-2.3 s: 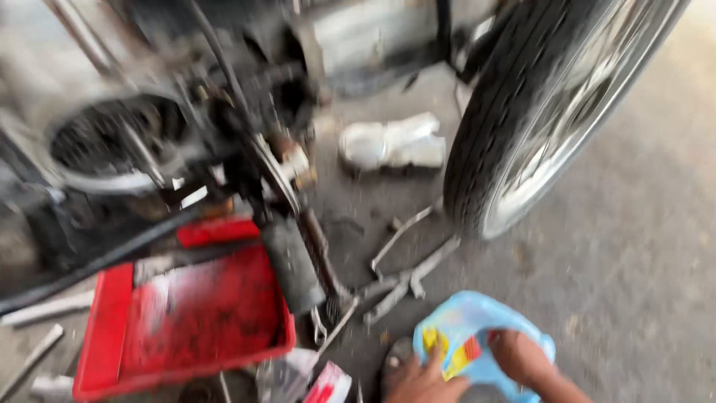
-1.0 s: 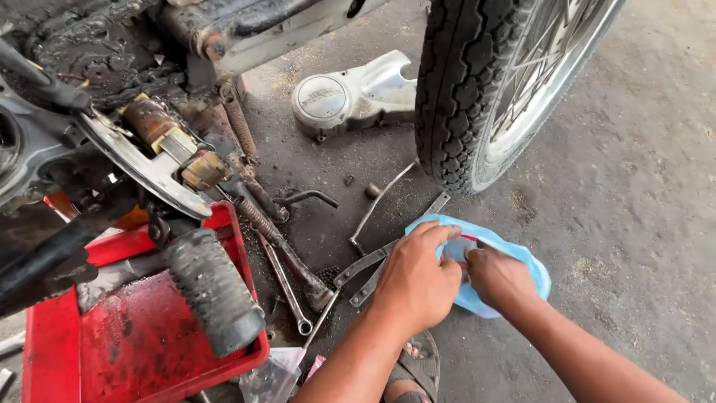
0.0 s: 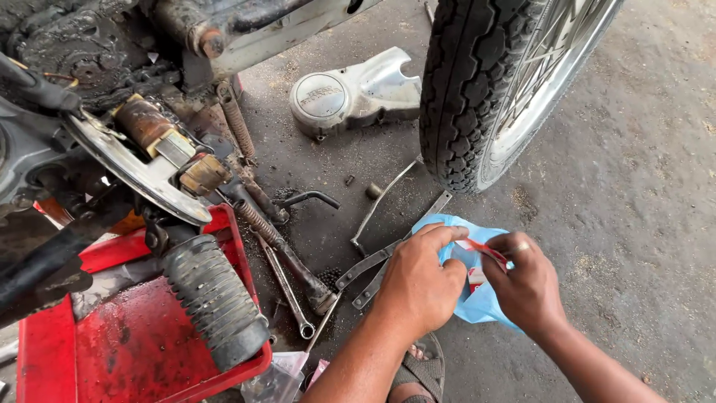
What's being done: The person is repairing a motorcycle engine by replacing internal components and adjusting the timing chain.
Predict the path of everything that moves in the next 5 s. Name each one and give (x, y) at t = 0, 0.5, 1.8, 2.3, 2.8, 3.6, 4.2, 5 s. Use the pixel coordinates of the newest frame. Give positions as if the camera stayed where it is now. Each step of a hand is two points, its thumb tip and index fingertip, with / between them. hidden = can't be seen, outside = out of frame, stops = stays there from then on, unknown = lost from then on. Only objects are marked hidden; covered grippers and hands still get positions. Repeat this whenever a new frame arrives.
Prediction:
blue plastic bag: (475, 269) (490, 259) hidden hidden hidden hidden hidden hidden
red and clear roller packet: (483, 251) hidden outside hidden hidden outside outside hidden
left hand: (452, 263)/(461, 234) (454, 258)/(461, 232) outside/(556, 374) unknown
right hand: (480, 263)/(486, 252) (467, 304)/(457, 281) outside unknown

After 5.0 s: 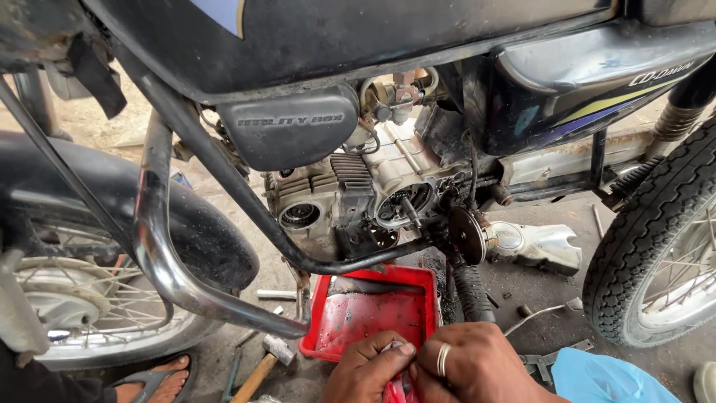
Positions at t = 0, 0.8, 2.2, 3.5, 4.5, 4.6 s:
red and clear roller packet: (403, 386) (418, 329) (430, 294) (455, 270) (362, 302) (348, 296)
red and clear labelled parts packet: hidden (372, 374) (370, 346) (384, 332) (367, 377) (357, 367)
black rubber chain roller: hidden hidden (446, 296) (472, 275) (364, 321) (362, 314)
left hand: (404, 348)/(411, 363) (383, 325)/(404, 312) (357, 313)/(363, 309) (356, 324)/(365, 287) (360, 297)/(371, 291) (357, 295)/(372, 288)
right hand: (420, 376)/(434, 372) (449, 279)/(437, 287) (459, 271)/(455, 272) (485, 248)/(474, 249) (389, 354)/(395, 345) (384, 376)/(389, 368)

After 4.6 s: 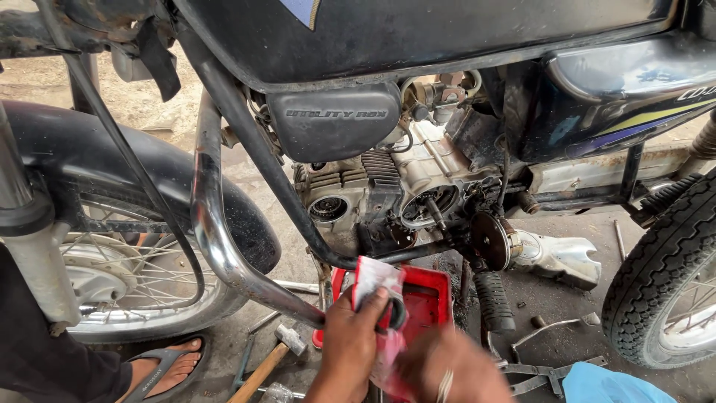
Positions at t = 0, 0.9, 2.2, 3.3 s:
red and clear roller packet: (378, 293) (416, 292) (442, 399) (436, 388)
red and clear labelled parts packet: (386, 364) (423, 359) hidden hidden
black rubber chain roller: (393, 312) (426, 313) (508, 256) (488, 266)
left hand: (389, 293)/(403, 288) (406, 303)/(415, 292) (429, 402)/(431, 389) (404, 390)/(403, 383)
right hand: (412, 375)/(418, 368) (437, 321)/(434, 309) (522, 258)/(519, 251) (501, 263)/(493, 256)

